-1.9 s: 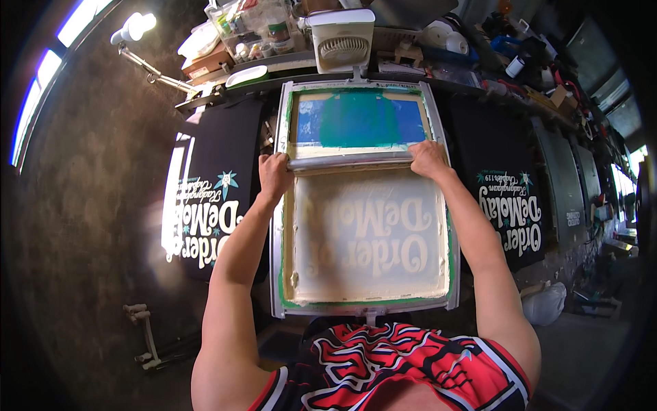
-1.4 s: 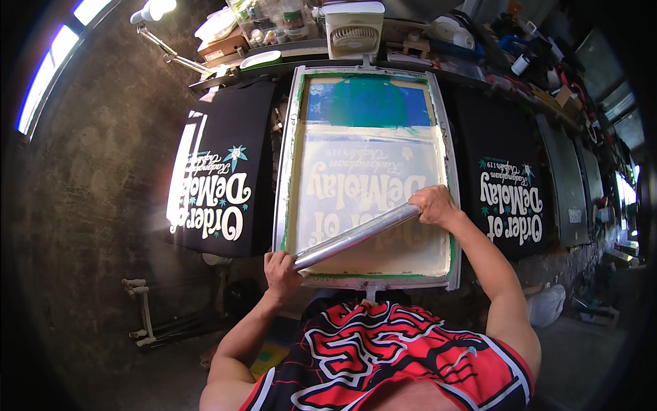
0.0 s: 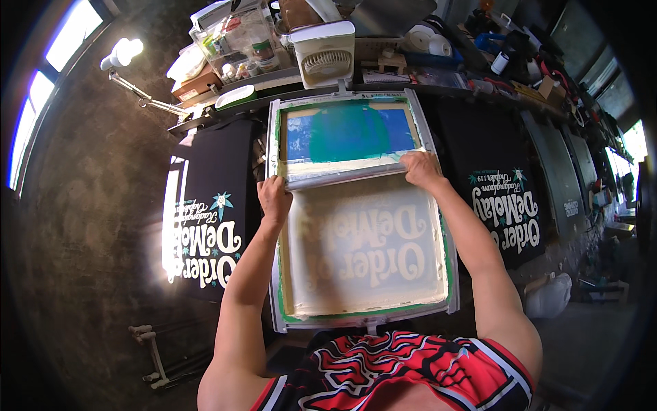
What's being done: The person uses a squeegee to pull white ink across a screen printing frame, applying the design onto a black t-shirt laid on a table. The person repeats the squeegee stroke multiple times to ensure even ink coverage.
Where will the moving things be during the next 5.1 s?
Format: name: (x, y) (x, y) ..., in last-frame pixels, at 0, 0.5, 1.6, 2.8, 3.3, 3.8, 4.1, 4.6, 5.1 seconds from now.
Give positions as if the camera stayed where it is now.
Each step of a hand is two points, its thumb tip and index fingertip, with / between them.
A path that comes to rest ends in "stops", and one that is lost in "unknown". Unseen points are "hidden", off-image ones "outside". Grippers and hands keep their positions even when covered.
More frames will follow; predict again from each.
long metal-handled squeegee: (347, 176) (349, 190) (366, 330) (376, 333) (374, 332) (372, 329) (377, 337) (470, 316) (553, 285)
aluminum screen printing frame: (357, 204) (357, 204) (357, 204) (357, 206) (359, 208) (360, 207) (361, 207) (420, 197) (493, 197)
left hand: (283, 187)/(284, 184) (283, 196)/(283, 192) (298, 336)/(299, 334) (274, 306)/(279, 319) (271, 304)/(276, 317) (269, 299)/(274, 313) (275, 309)/(282, 323) (383, 305)/(386, 320) (521, 282)/(515, 294)
right hand: (412, 167)/(408, 166) (420, 192)/(414, 190) (438, 326)/(438, 326) (462, 290)/(463, 283) (460, 287)/(462, 281) (459, 285)/(461, 279) (468, 288)/(469, 281) (532, 268)/(530, 262) (582, 248)/(580, 244)

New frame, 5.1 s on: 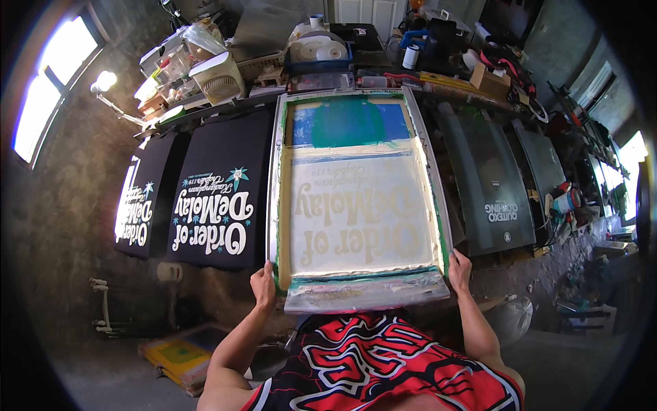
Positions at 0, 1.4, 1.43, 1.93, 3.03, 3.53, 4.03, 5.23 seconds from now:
long metal-handled squeegee: (365, 294) (380, 281) (380, 282) (379, 283) (371, 267) (363, 173) (361, 128) (364, 161)
left hand: (267, 261)/(270, 277) (293, 250)/(286, 267) (293, 250)/(286, 267) (290, 261)/(284, 274) (310, 275)/(314, 262) (308, 181)/(309, 172) (303, 132)/(306, 130) (301, 165)/(304, 161)
right hand: (451, 254)/(453, 249) (458, 246)/(458, 242) (457, 245)/(457, 242) (458, 251)/(459, 252) (434, 260)/(430, 252) (418, 170)/(415, 167) (416, 132)/(414, 132) (423, 162)/(416, 159)

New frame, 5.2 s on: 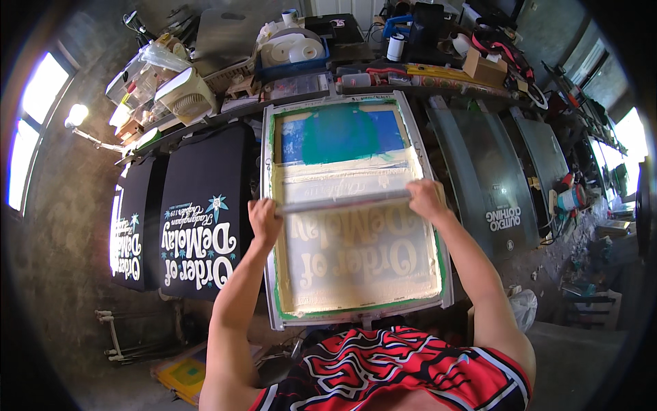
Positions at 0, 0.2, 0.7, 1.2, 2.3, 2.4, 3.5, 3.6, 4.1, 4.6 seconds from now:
long metal-handled squeegee: (345, 201) (344, 165) (361, 216) (363, 297) (362, 276) (363, 286) (331, 188) (334, 210) (348, 321) (348, 221)
left hand: (273, 212)/(275, 210) (279, 176)/(281, 170) (292, 219)/(292, 214) (290, 303)/(291, 300) (295, 276)/(292, 273) (297, 293)/(294, 291) (270, 203)/(268, 199) (271, 228)/(270, 224) (284, 330)/(283, 326) (272, 234)/(275, 228)
right hand: (416, 195)/(407, 191) (411, 161)/(404, 157) (429, 216)/(423, 211) (436, 286)/(434, 285) (431, 264)/(428, 262) (433, 280)/(431, 279) (398, 174)/(394, 173) (402, 193)/(398, 192) (418, 306)/(415, 305) (427, 211)/(422, 208)

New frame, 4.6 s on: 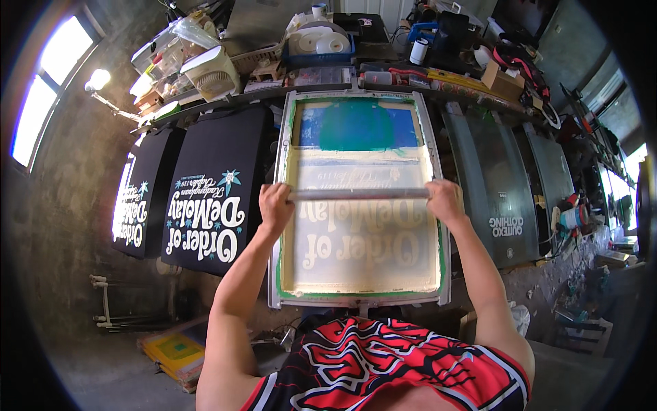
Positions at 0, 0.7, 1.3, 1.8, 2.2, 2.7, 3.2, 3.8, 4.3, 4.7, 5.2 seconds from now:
long metal-handled squeegee: (359, 194) (350, 145) (357, 155) (357, 217) (361, 284) (359, 148) (359, 215) (363, 306) (366, 305) stops
left hand: (285, 199)/(289, 193) (293, 147)/(295, 143) (298, 146)/(300, 141) (292, 219)/(292, 214) (296, 288)/(293, 283) (296, 152)/(299, 148) (293, 215)/(293, 208) (297, 314)/(299, 303) (270, 275)/(278, 286) stops
right hand: (433, 195)/(429, 191) (412, 148)/(407, 144) (418, 166)/(414, 164) (424, 221)/(419, 215) (430, 278)/(427, 277) (420, 150)/(417, 149) (425, 216)/(423, 214) (427, 303)/(426, 298) (452, 274)/(453, 270) (452, 271)/(450, 276) (456, 272)/(455, 278)

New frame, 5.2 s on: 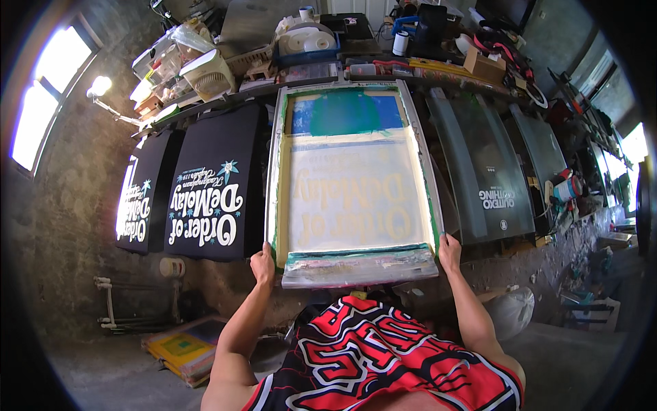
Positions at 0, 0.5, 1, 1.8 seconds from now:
long metal-handled squeegee: (359, 269) (365, 295) (372, 305) (531, 238)
aluminum screen printing frame: (351, 179) (353, 174) (379, 182) (481, 162)
left hand: (266, 243)/(269, 258) (262, 263)/(267, 281) (275, 253)/(274, 271) (480, 214)/(476, 226)
right hand: (443, 233)/(443, 241) (457, 255)/(456, 261) (470, 280)/(468, 276) (563, 216)/(561, 215)

